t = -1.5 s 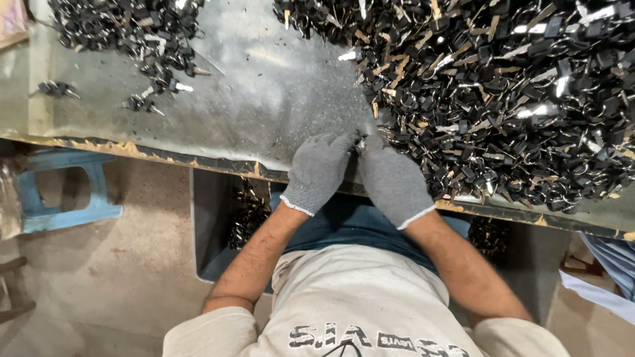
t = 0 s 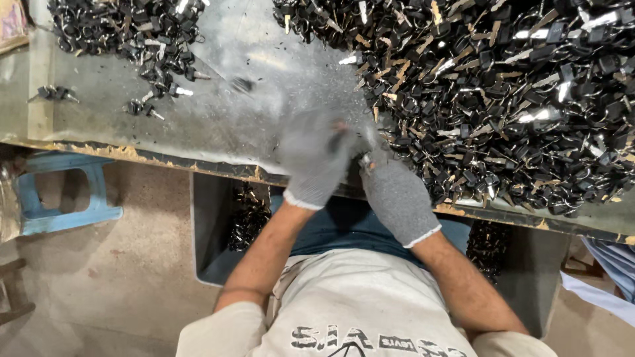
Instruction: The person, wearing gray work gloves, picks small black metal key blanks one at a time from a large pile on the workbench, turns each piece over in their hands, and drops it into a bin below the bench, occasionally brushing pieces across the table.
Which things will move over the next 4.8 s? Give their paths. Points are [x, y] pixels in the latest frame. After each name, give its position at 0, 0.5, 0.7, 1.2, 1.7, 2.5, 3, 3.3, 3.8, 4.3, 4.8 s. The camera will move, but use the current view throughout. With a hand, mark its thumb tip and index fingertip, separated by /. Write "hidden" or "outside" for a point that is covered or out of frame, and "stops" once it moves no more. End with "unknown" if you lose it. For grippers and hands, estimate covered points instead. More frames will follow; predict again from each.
black-headed keys on a ring: [241, 85] [204, 40] stops
black-headed keys on a ring: hidden [370, 148] [344, 149] [354, 154] [359, 145] [357, 149] [359, 147] [361, 145] [366, 142] [358, 152] [356, 148]
left hand: [353, 126]/[343, 119] [358, 154]/[365, 136] [342, 159]/[343, 145] [340, 165]/[345, 148] [353, 164]/[344, 134] [347, 164]/[350, 148] [350, 161]/[351, 148] [347, 163]/[351, 142] [344, 163]/[352, 145] [343, 165]/[344, 152] [344, 169]/[349, 151]
right hand: [367, 172]/[376, 159] [373, 178]/[376, 158] [370, 173]/[379, 155] [365, 168]/[375, 128] [373, 179]/[380, 142] [373, 170]/[382, 158] [370, 169]/[379, 159] [366, 169]/[374, 157] [360, 175]/[365, 169] [373, 179]/[379, 158] [359, 173]/[369, 166]

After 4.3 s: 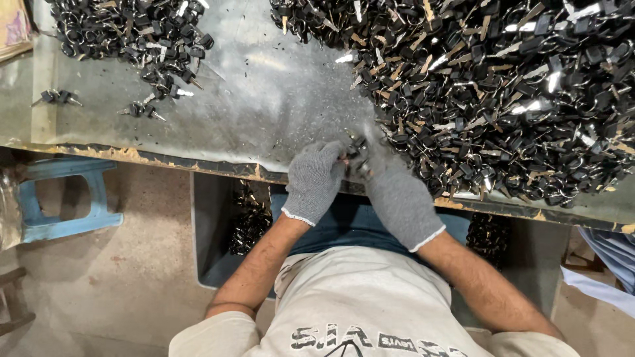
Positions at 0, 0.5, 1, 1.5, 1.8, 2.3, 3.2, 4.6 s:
left hand: [342, 163]/[342, 150] [343, 167]/[347, 149] [352, 87]/[349, 69] [343, 157]/[348, 130] [338, 161]/[342, 144] [339, 159]/[344, 143] [343, 169]/[339, 162] [320, 121]/[313, 101]
right hand: [372, 176]/[377, 156] [358, 171]/[367, 164] [359, 169]/[368, 153] [362, 169]/[375, 149] [356, 169]/[361, 139] [362, 162]/[371, 142] [363, 178]/[370, 170] [360, 171]/[372, 138]

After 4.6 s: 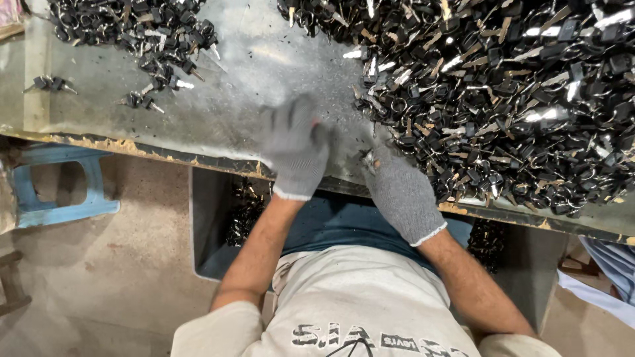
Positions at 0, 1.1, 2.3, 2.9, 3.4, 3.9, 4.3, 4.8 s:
black-headed keys on a ring: hidden [356, 149] [367, 142] hidden hidden hidden hidden hidden
left hand: [326, 118]/[319, 97] [341, 164]/[339, 155] [352, 149]/[357, 123] [337, 147]/[337, 132] [361, 151]/[363, 140] [349, 157]/[353, 144] [352, 160]/[352, 147] [357, 143]/[366, 128]
right hand: [364, 171]/[378, 137] [358, 175]/[367, 168] [370, 179]/[379, 167] [367, 169]/[376, 144] [376, 176]/[383, 161] [374, 168]/[379, 152] [369, 163]/[375, 133] [370, 175]/[381, 160]

